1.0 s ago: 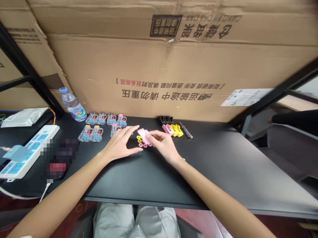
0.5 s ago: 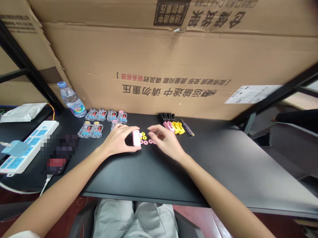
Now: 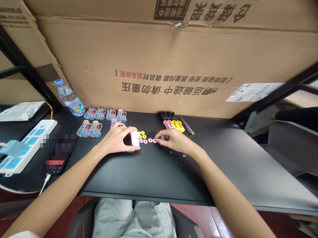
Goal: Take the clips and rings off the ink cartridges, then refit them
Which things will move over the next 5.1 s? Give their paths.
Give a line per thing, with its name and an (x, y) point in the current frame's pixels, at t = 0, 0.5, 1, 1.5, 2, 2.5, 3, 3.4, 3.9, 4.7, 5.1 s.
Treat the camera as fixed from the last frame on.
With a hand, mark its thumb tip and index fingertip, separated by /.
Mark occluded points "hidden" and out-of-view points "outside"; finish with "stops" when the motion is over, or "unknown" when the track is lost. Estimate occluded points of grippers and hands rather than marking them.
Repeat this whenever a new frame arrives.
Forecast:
pink cartridge clip: (135, 138) (135, 138) (135, 139) (138, 146) (139, 146) (141, 144) (142, 144) (136, 136) stops
small pink ring: (155, 141) (155, 142) (156, 139) (142, 141) (143, 140) (145, 139) (146, 140) hidden hidden hidden hidden
left hand: (138, 149)/(137, 132) (139, 150)/(137, 132) (139, 150)/(138, 132) (141, 156)/(143, 138) (142, 155)/(143, 137) (142, 152)/(144, 135) (142, 153)/(145, 137) (137, 144)/(139, 130) (135, 142)/(138, 126) (136, 144)/(140, 128) (136, 144)/(140, 128)
right hand: (156, 140)/(155, 141) (156, 143)/(154, 144) (160, 141)/(155, 143) (143, 142)/(141, 141) (142, 140)/(142, 140) (142, 140)/(149, 136) (143, 139)/(149, 135) (152, 130)/(154, 133) (151, 140)/(149, 142) (152, 145)/(151, 146) (151, 146)/(150, 146)

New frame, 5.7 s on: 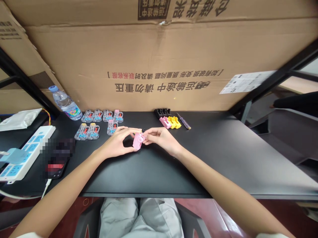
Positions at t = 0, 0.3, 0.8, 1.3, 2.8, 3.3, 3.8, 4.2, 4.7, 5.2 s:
pink cartridge clip: (138, 141) (137, 141) (139, 141) (135, 135) (146, 126) (144, 128) (144, 133) (144, 135) (142, 139) (144, 142)
clear ink cartridge with pink cap: (112, 127) (112, 127) (112, 127) (112, 127) (113, 130) (116, 133) (120, 136) (124, 136) (129, 139) (130, 139)
small pink ring: (144, 138) (141, 138) (143, 141) (137, 132) (142, 125) (139, 131) (140, 138) (139, 140) (137, 143) hidden
left hand: (137, 148)/(141, 133) (137, 147)/(141, 134) (138, 145)/(145, 136) (135, 140)/(137, 126) (117, 132)/(115, 120) (124, 143)/(121, 125) (125, 141)/(129, 130) (128, 143)/(129, 134) (134, 146)/(133, 142) (135, 146)/(134, 142)
right hand: (142, 136)/(142, 137) (141, 138)/(141, 138) (140, 138)/(143, 131) (145, 132)/(144, 126) (145, 130)/(144, 126) (143, 132)/(142, 128) (142, 133)/(143, 131) (140, 138)/(142, 130) (137, 144)/(138, 140) (138, 146)/(144, 143)

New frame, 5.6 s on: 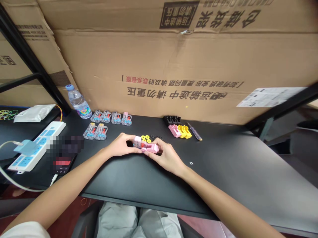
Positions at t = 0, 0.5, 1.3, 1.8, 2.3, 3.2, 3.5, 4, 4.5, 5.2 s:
pink cartridge clip: (151, 149) (151, 149) (155, 139) (147, 140) (156, 134) (148, 134) (148, 134) (155, 129) (155, 128) (158, 127)
clear ink cartridge with pink cap: (139, 143) (140, 145) (146, 142) (145, 145) (146, 130) (144, 128) (142, 128) (143, 126) (143, 125) (150, 126)
left hand: (143, 152)/(143, 144) (143, 151)/(143, 144) (141, 144)/(147, 128) (142, 144)/(146, 139) (142, 137)/(138, 145) (143, 138)/(137, 143) (146, 141)/(142, 145) (139, 134)/(131, 140) (140, 135)/(134, 142) (141, 136)/(140, 136)
right hand: (144, 151)/(151, 150) (145, 151)/(149, 148) (153, 141)/(155, 131) (154, 141)/(147, 137) (160, 134)/(157, 136) (149, 138)/(148, 141) (150, 136)/(148, 140) (160, 130)/(159, 137) (157, 132)/(159, 142) (161, 128)/(160, 136)

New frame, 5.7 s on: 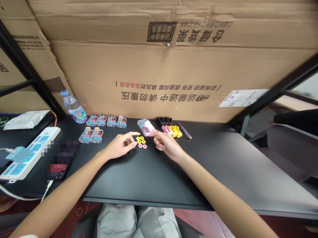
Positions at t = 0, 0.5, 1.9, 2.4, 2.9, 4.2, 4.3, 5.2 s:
pink cartridge clip: (150, 128) (156, 127) (154, 124) stops
pink cartridge clip: (166, 130) (166, 130) (166, 128) (136, 146) (133, 145) (132, 140) (132, 141) (135, 144)
clear ink cartridge with pink cap: (144, 126) (151, 124) stops
clear ink cartridge with pink cap: (122, 122) (122, 122) (122, 133) (118, 130) stops
left hand: (136, 144)/(141, 136) (133, 144)/(137, 143) (126, 136)/(126, 134) (139, 154)/(139, 138) (136, 153)/(137, 139) (132, 149)/(136, 133) (132, 149)/(136, 133) (135, 152)/(138, 136)
right hand: (152, 130)/(151, 137) (159, 127)/(157, 132) (165, 125)/(167, 130) (142, 141)/(143, 146) (144, 147)/(144, 150) (142, 143)/(141, 140) (141, 146)/(138, 146) (145, 151)/(142, 153)

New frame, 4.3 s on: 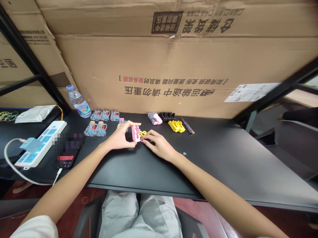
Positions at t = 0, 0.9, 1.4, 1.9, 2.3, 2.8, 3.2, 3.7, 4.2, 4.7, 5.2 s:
pink cartridge clip: (136, 134) (138, 136) (138, 138) (140, 141) (141, 142) (144, 143) (145, 140) (151, 131) stops
clear ink cartridge with pink cap: (122, 122) (122, 122) (122, 122) (122, 122) (122, 122) (122, 122) (122, 122) (123, 126) (127, 128) (133, 128) (130, 129)
small pink ring: (142, 139) (146, 144) (145, 140) (144, 138) (144, 139) (147, 140) (147, 137) (146, 132) stops
left hand: (135, 142)/(139, 127) (138, 145)/(141, 130) (139, 145)/(143, 132) (140, 147)/(145, 136) (141, 147)/(146, 137) (143, 149)/(148, 135) (148, 148)/(145, 131) (124, 129)/(127, 119) (129, 133)/(130, 120) (133, 133)/(137, 124) (128, 136)/(131, 122)
right hand: (144, 140)/(141, 139) (148, 144)/(145, 146) (147, 143)/(142, 144) (144, 138)/(142, 137) (145, 138)/(144, 137) (145, 138)/(151, 134) (143, 140)/(143, 139) (147, 133)/(149, 130) (146, 133)/(146, 130) (147, 132)/(147, 130) (146, 133)/(150, 133)

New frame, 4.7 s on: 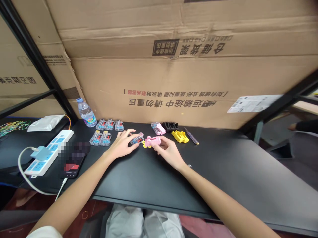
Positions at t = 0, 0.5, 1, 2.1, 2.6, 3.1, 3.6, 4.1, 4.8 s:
pink cartridge clip: (153, 141) (152, 142) (155, 143) (153, 143) (153, 144) (153, 144) (149, 147) stops
clear ink cartridge with pink cap: (137, 139) (133, 139) (136, 136) (145, 136) stops
left hand: (137, 143)/(140, 134) (132, 146)/(134, 132) (137, 143)/(135, 139) (146, 146)/(145, 140) (146, 147)/(146, 139) (146, 147)/(146, 140) (143, 143)/(144, 137) stops
right hand: (150, 143)/(150, 141) (150, 143)/(154, 144) (151, 144)/(159, 147) (151, 144)/(153, 146) (151, 144)/(152, 146) (151, 144)/(152, 145) (148, 148)/(152, 147) (149, 147)/(148, 148) (148, 147)/(153, 141)

